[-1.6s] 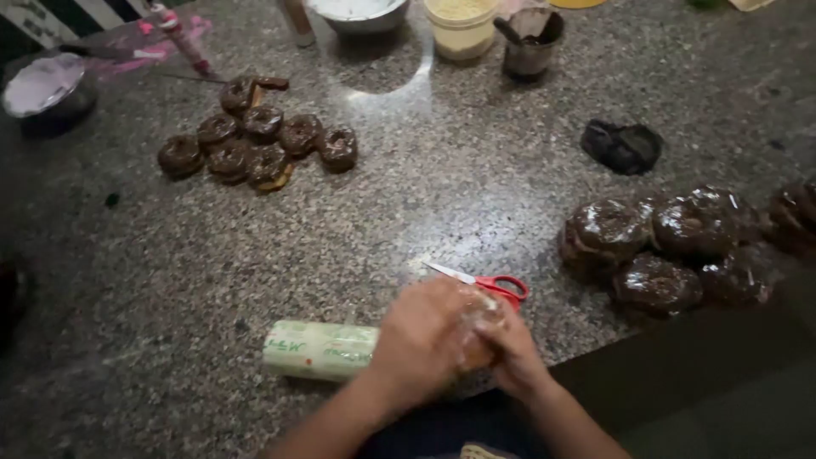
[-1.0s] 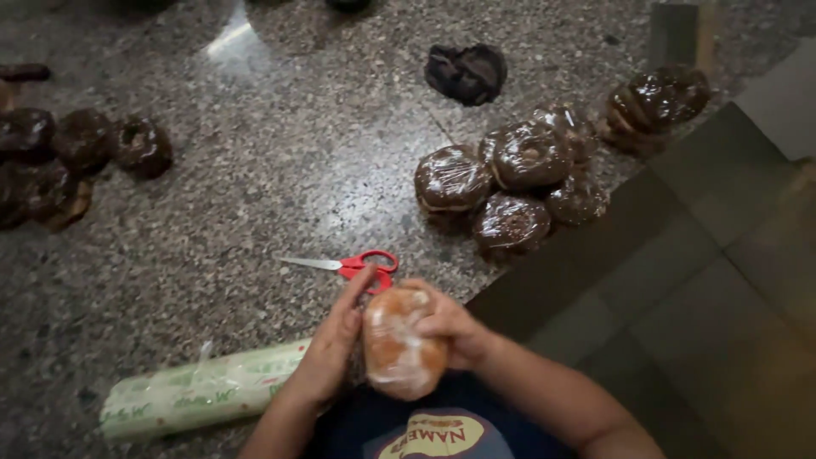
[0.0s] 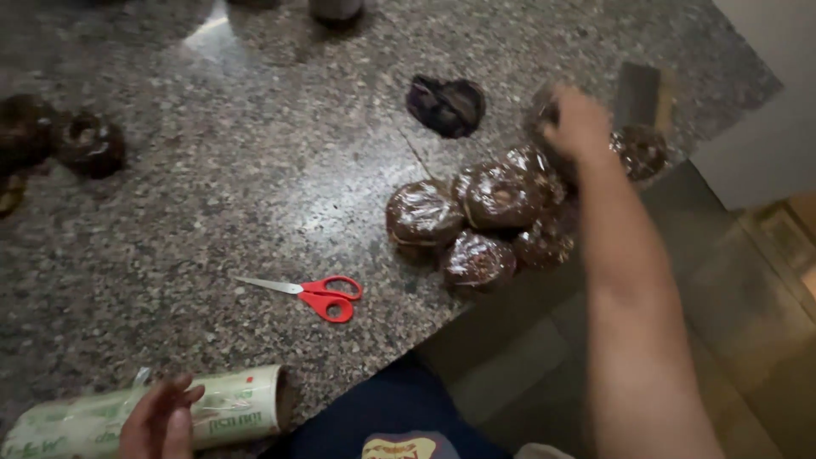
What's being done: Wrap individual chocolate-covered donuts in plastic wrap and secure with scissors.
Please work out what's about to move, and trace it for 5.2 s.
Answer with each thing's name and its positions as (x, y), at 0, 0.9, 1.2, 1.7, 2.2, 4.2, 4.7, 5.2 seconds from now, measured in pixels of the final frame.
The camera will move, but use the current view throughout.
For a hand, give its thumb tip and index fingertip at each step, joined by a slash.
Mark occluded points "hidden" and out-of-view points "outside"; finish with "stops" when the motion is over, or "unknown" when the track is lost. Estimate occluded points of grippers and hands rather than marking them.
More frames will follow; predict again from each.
plastic wrap roll: (147, 418) (169, 429) (171, 437) (142, 453) outside (203, 421) stops
chocolate-covered donut: (8, 191) hidden hidden hidden hidden outside outside outside
left hand: (177, 411)/(168, 383) outside outside/(115, 444) outside outside outside outside/(37, 458) outside
right hand: (545, 129)/(554, 91) (246, 403)/(228, 364) (227, 403)/(216, 372) outside outside unknown

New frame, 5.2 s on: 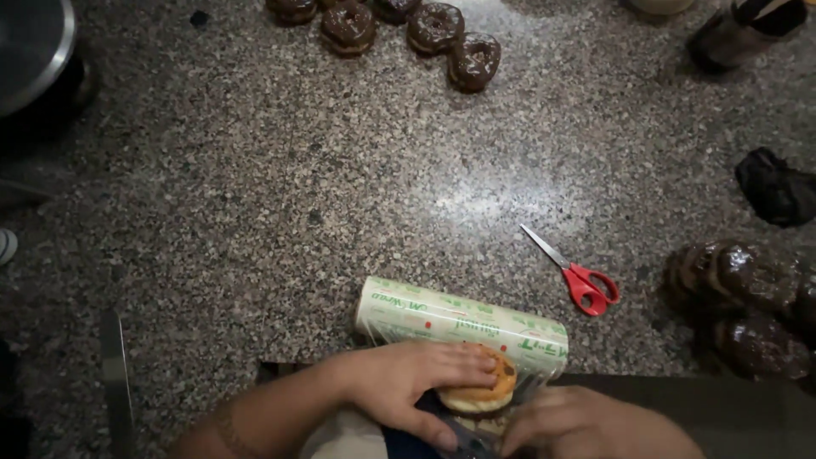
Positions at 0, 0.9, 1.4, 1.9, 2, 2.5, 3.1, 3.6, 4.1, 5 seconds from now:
chocolate-covered donut: (478, 381) (464, 370) (482, 364) (470, 306) (472, 307) (473, 298) (474, 300) (486, 323) (475, 326) (492, 300)
left hand: (444, 450)/(489, 380) (452, 332)/(439, 316) (466, 393)/(494, 335) (466, 331)/(476, 284) (467, 330)/(476, 282) (467, 325)/(478, 277) (470, 326)/(478, 280) (477, 346)/(499, 308) (466, 349)/(487, 313) (427, 296)/(428, 288)
right hand: outside (469, 356)/(456, 317) (478, 333)/(466, 329) (554, 311)/(541, 272) (548, 327)/(541, 278) (559, 303)/(567, 272) (574, 279)/(582, 282) (503, 266)/(508, 263) (486, 306)/(480, 276) (494, 323)/(506, 286)

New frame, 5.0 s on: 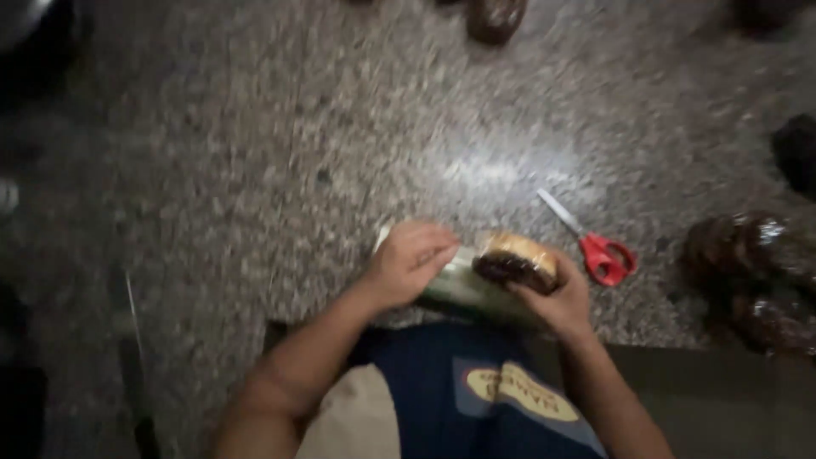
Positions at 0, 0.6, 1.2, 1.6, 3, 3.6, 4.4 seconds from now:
plastic wrap roll: (469, 280) (469, 280) (469, 280) (469, 280) (469, 280) (469, 280) (490, 241)
chocolate-covered donut: (515, 263) (500, 274) (467, 295) (495, 273) (530, 290) (514, 158) (516, 153)
left hand: (450, 255)/(452, 246) (452, 195)/(457, 195) (478, 272)/(492, 266) (478, 248)/(485, 229) (521, 327)/(561, 260) (514, 186)/(502, 154) (511, 183)/(510, 152)
right hand: (515, 286)/(532, 250) (507, 301)/(516, 260) (479, 324)/(462, 292) (498, 299)/(504, 238) (550, 225)/(511, 223) (509, 236)/(560, 180) (509, 229)/(525, 185)

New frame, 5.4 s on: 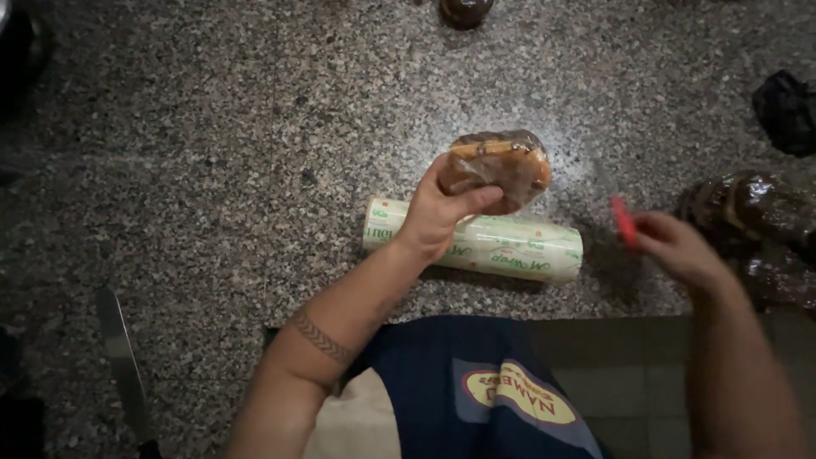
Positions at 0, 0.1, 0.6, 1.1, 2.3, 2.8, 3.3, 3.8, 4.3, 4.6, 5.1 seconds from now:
plastic wrap roll: (473, 241) (473, 241) (473, 241) (473, 241) (473, 241) (473, 241) (473, 241) (446, 251) (492, 265) (488, 265) (486, 267)
red-handled scissors: (621, 217) (650, 200) (589, 223) (574, 221) (596, 234) stops
chocolate-covered donut: (496, 170) (499, 169) (504, 172) (503, 167) (597, 291) (686, 308) outside outside hidden hidden hidden
left hand: (493, 196)/(487, 155) (493, 196)/(486, 155) (499, 199)/(491, 158) (498, 195)/(488, 154) (581, 298)/(586, 244) (701, 300)/(726, 268) (502, 247)/(504, 229) (382, 235)/(372, 222) (425, 259)/(398, 224) (488, 288)/(487, 258) (477, 264)/(478, 256)
right hand: (632, 239)/(627, 223) (668, 239)/(661, 213) (663, 268)/(641, 207) (634, 254)/(608, 215) (607, 300)/(582, 256) (696, 311)/(668, 255) outside outside (640, 258)/(641, 228) (534, 287)/(525, 234) (523, 268)/(515, 250)

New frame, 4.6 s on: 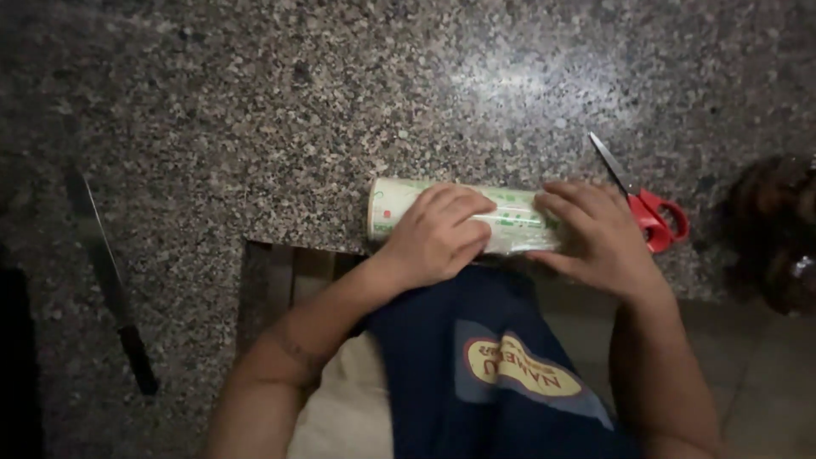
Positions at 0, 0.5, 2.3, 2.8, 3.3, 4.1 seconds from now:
chocolate-covered donut: hidden hidden outside outside (514, 204) (484, 312)
left hand: (482, 253)/(488, 219) (471, 230)/(474, 221) unknown
right hand: (535, 257)/(539, 198) (527, 237)/(521, 217) outside outside (538, 235)/(517, 166) (556, 417)/(540, 245)

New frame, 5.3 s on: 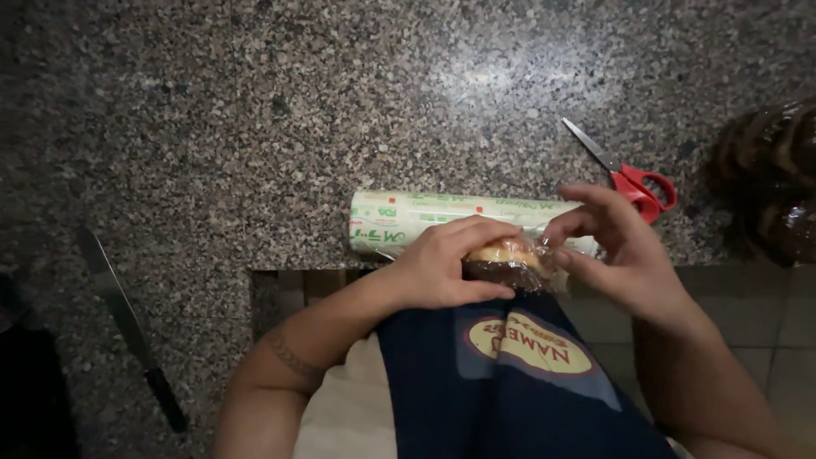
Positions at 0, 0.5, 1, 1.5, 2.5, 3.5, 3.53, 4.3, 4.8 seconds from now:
chocolate-covered donut: (506, 264) (503, 270) (503, 275) (494, 247) (509, 219) (517, 231) (513, 234) (537, 195) (604, 196)
left hand: (506, 297)/(517, 232) (499, 303)/(512, 245) (493, 314)/(512, 244) (466, 292)/(473, 227) (452, 218)/(445, 209) (449, 166)/(453, 161) (452, 164)/(456, 159) (498, 178)/(500, 154) (514, 238)/(520, 191)
right hand: (566, 260)/(571, 192) (589, 203)/(612, 162) (495, 248)/(470, 205) (513, 280)/(490, 218) (516, 247)/(519, 195) (523, 259)/(522, 214) (521, 262)/(515, 217) (553, 197)/(549, 156) (667, 174)/(598, 137)

